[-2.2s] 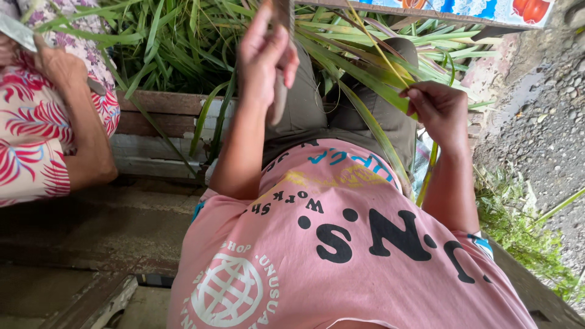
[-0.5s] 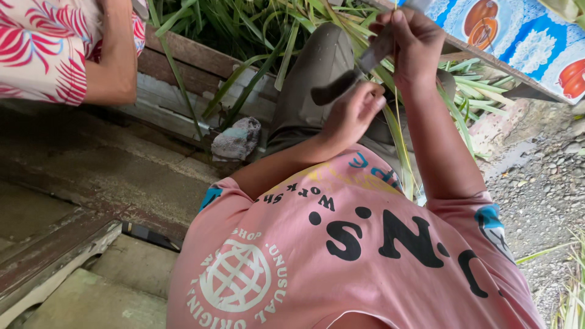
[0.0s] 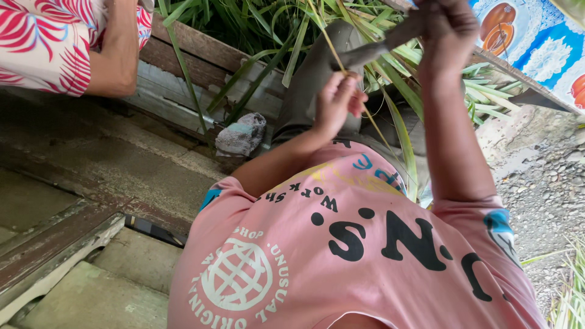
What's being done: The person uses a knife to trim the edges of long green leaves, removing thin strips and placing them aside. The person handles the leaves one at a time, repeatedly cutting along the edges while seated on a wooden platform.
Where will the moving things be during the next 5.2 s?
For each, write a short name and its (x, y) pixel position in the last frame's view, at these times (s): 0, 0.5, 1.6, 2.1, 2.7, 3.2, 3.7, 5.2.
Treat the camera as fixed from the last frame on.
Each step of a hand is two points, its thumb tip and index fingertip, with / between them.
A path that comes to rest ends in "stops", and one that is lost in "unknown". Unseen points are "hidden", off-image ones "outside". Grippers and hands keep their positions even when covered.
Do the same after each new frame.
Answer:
knife with wooden handle: (395, 38) (513, 115) (446, 102) (413, 90) (411, 86) (461, 125) (465, 131) (452, 156)
thin yellow leaf rib: (347, 78) (319, 68) hidden hidden hidden hidden hidden hidden
long green leaf: hidden hidden hidden hidden (478, 67) (470, 124) (469, 110) (473, 117)
left hand: (352, 81)/(359, 78) (315, 49)/(322, 51) (426, 120)/(428, 117) (405, 111)/(408, 105) (407, 101)/(400, 105) (461, 136)/(472, 95) (469, 139)/(442, 133) (446, 161)/(462, 133)
right hand: (425, 12)/(426, 0) (545, 111)/(561, 93) (465, 89)/(466, 78) unknown

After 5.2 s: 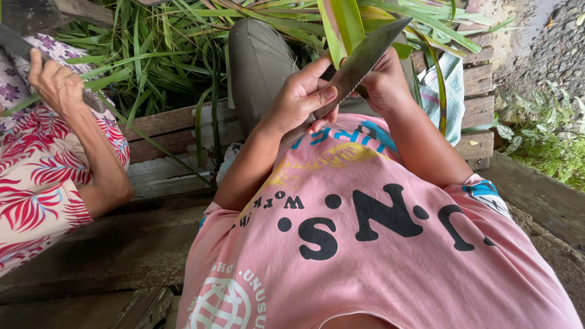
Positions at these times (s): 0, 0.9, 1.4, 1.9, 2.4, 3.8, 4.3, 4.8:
knife with wooden handle: (346, 79) (331, 88) (341, 75) (295, 49) (326, 51) (298, 43) (284, 42) (302, 43)
long green leaf: (342, 27) (346, 32) (345, 30) (342, 44) (357, 41) (330, 1) (331, 1) (328, 12)
left hand: (337, 89)/(344, 49) (316, 98)/(336, 66) (328, 84)/(338, 48) (298, 38)/outside (326, 44)/(317, 9) (297, 25)/outside (278, 22)/outside (300, 33)/outside
right hand: (341, 74)/(345, 67) (350, 89)/(347, 96) (353, 82)/(352, 89) (355, 87)/(353, 95) (332, 24)/(342, 35) (338, 16)/(362, 26) (371, 24)/(370, 26) (325, 7)/(335, 13)

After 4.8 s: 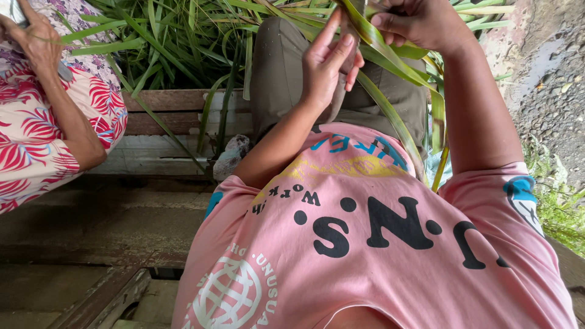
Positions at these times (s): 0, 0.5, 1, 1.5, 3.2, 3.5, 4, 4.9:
knife with wooden handle: (347, 50) (312, 41) (327, 46) (286, 38) (141, 9) (352, 27) (390, 74) (396, 97)
long green leaf: (377, 27) (360, 15) (353, 18) (358, 16) (468, 57) (427, 43) (397, 25) (371, 48)
left hand: (349, 40)/(338, 5) (310, 24)/outside (327, 35)/outside (280, 14)/outside outside (349, 41)/outside (384, 86)/(387, 45) (392, 100)/(402, 74)
right hand: (374, 22)/(381, 30) (388, 35)/(388, 38) (358, 20)/(358, 23) (393, 28)/(392, 32) (479, 66)/(469, 76) (428, 67)/(413, 67) (418, 70)/(412, 89) (420, 88)/(413, 89)

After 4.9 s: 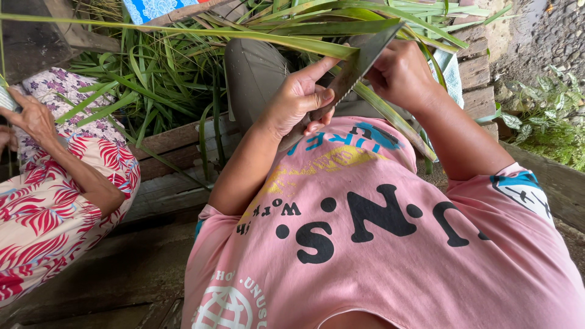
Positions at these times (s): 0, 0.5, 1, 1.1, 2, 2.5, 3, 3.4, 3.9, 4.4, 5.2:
knife with wooden handle: (342, 84) (335, 68) (341, 67) (344, 66) (279, 49) (327, 48) (312, 40) (281, 35) (274, 41) (284, 36) (238, 47)
long green leaf: (306, 44) (277, 33) (329, 38) (330, 37) (328, 30) (329, 48) (336, 55) (331, 52) (313, 48) (306, 39) (295, 33)
left hand: (334, 90)/(344, 59) (337, 64)/(340, 32) (340, 71)/(344, 38) (342, 71)/(346, 38) (282, 20)/(286, 29) (325, 58)/(329, 62) (312, 50)/(314, 57) (282, 31)/(286, 36) (275, 32)/(279, 37) (286, 40)/(291, 47) (230, 30)/(234, 31)
right hand: (372, 65)/(366, 68) (355, 50)/(351, 51) (350, 58)/(352, 82) (352, 59)/(353, 83) (366, 78)/(359, 77) (338, 42)/(337, 50) (356, 55)/(350, 61) (384, 75)/(379, 73) (379, 56)/(369, 66) (304, 26)/(312, 32) (344, 28)/(351, 31)

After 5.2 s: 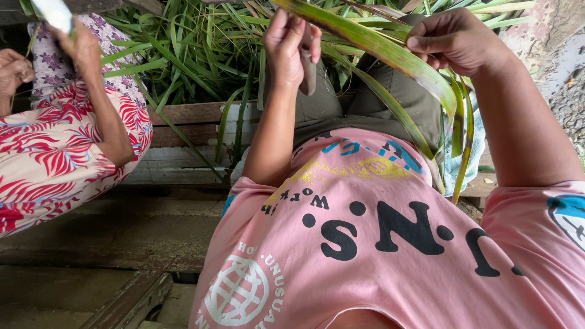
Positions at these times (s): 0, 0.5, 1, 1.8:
knife with wooden handle: (305, 37) (307, 29) (295, 22) (275, 26)
long green leaf: (361, 38) (362, 44) (361, 40) (370, 14)
left hand: (303, 19)/(307, 21) (306, 19)/(312, 23) (295, 17)/(298, 5) (267, 8)/(272, 18)
right hand: (406, 46)/(412, 50) (377, 12)/(372, 20) (396, 25)/(404, 31) (441, 2)/(442, 6)

